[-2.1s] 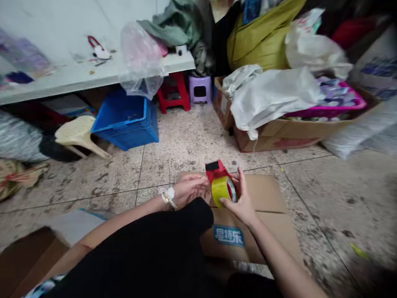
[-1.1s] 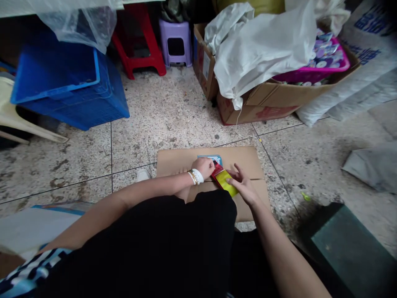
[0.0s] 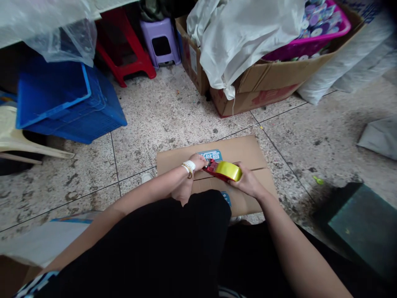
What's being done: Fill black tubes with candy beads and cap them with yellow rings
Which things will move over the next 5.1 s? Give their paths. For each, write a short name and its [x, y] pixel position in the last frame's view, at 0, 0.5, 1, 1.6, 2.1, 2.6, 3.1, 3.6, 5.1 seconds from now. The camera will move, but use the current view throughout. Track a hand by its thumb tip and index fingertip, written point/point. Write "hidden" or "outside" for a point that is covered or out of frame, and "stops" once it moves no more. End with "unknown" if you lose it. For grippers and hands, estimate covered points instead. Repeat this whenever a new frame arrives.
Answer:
red tape dispenser with yellowish tape roll: [224, 171] [223, 169] [221, 170] [220, 169] [219, 171] [217, 182] [229, 160] [228, 164] [232, 163]
left hand: [209, 162]/[205, 165] [208, 164]/[206, 165] [209, 166]/[203, 165] [208, 165]/[201, 164] [208, 166]/[202, 164] [208, 170]/[205, 170] [213, 161]/[213, 164] [205, 156]/[207, 164] unknown
right hand: [228, 180]/[230, 167] [226, 179]/[231, 165] [228, 187]/[236, 157] [228, 181]/[232, 158] [228, 167]/[234, 168] [221, 179]/[220, 170] [236, 166]/[237, 155] [233, 169]/[243, 169] [236, 169]/[246, 168]

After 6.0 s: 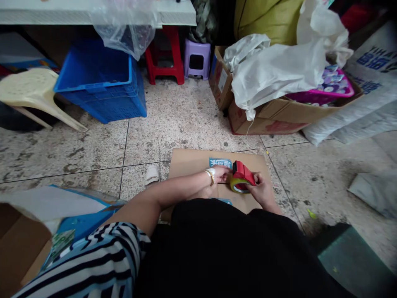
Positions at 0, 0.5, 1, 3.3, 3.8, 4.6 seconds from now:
red tape dispenser with yellowish tape roll: [241, 177] [247, 174] [249, 173] [248, 174] [248, 177] [270, 183]
left hand: [232, 171]/[231, 172] [234, 178]/[231, 177] [237, 179]/[236, 180] [237, 174]/[235, 174] [233, 181]/[233, 178] [255, 175]/[247, 175]
right hand: [246, 184]/[256, 184] [251, 181]/[262, 182] [253, 181]/[264, 181] [251, 181]/[262, 178] [248, 185]/[252, 172] [274, 192]/[274, 180]

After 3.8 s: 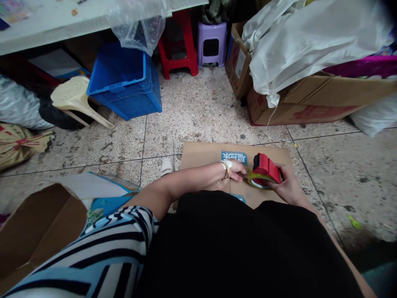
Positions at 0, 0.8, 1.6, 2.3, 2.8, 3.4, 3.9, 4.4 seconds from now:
red tape dispenser with yellowish tape roll: [264, 171] [290, 180] [286, 185] [268, 179] [288, 180] [302, 178] [270, 176] [207, 159]
left hand: [246, 175]/[245, 172] [270, 170]/[261, 169] [260, 171]/[258, 171] [243, 171]/[237, 171] [245, 161]/[245, 163] [270, 150]/[273, 154] [209, 159]/[209, 160] [161, 166]/[162, 169]
right hand: [263, 181]/[269, 166] [294, 190]/[296, 176] [295, 186]/[287, 183] [270, 193]/[272, 175] [288, 193]/[293, 181] [299, 191]/[304, 177] unknown

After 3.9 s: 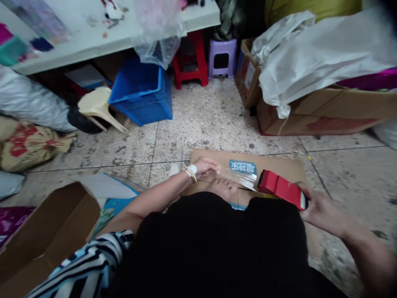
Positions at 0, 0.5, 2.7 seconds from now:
red tape dispenser with yellowish tape roll: [280, 189] [216, 167] [212, 181]
left hand: [218, 168]/[217, 169] [170, 171]/[171, 174] unknown

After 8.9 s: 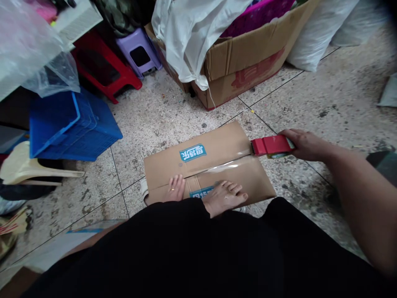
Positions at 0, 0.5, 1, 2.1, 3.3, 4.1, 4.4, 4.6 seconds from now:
red tape dispenser with yellowish tape roll: hidden [272, 149] [270, 147] [270, 147] [284, 145] [268, 147] [274, 145] [270, 146]
left hand: [239, 198]/[243, 196] [206, 192]/[208, 176] [206, 180]/[201, 169] [227, 173]/[238, 158] [241, 157]/[246, 148] stops

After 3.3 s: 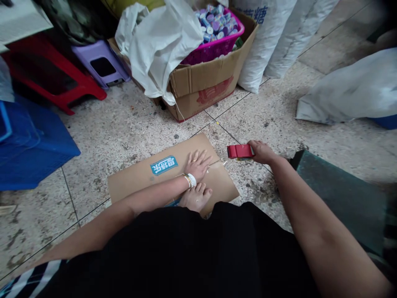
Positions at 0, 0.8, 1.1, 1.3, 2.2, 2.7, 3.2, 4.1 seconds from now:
red tape dispenser with yellowish tape roll: [241, 151] [231, 154] [234, 152] [232, 153] [234, 156] [242, 156] [243, 150] [239, 151]
right hand: [251, 156]/[248, 148] [239, 155]/[235, 149] [244, 153]/[237, 147] [241, 155]/[235, 149] [240, 163]/[235, 151] [246, 164]/[244, 154] [252, 150]/[240, 145] [225, 165]/[224, 164]

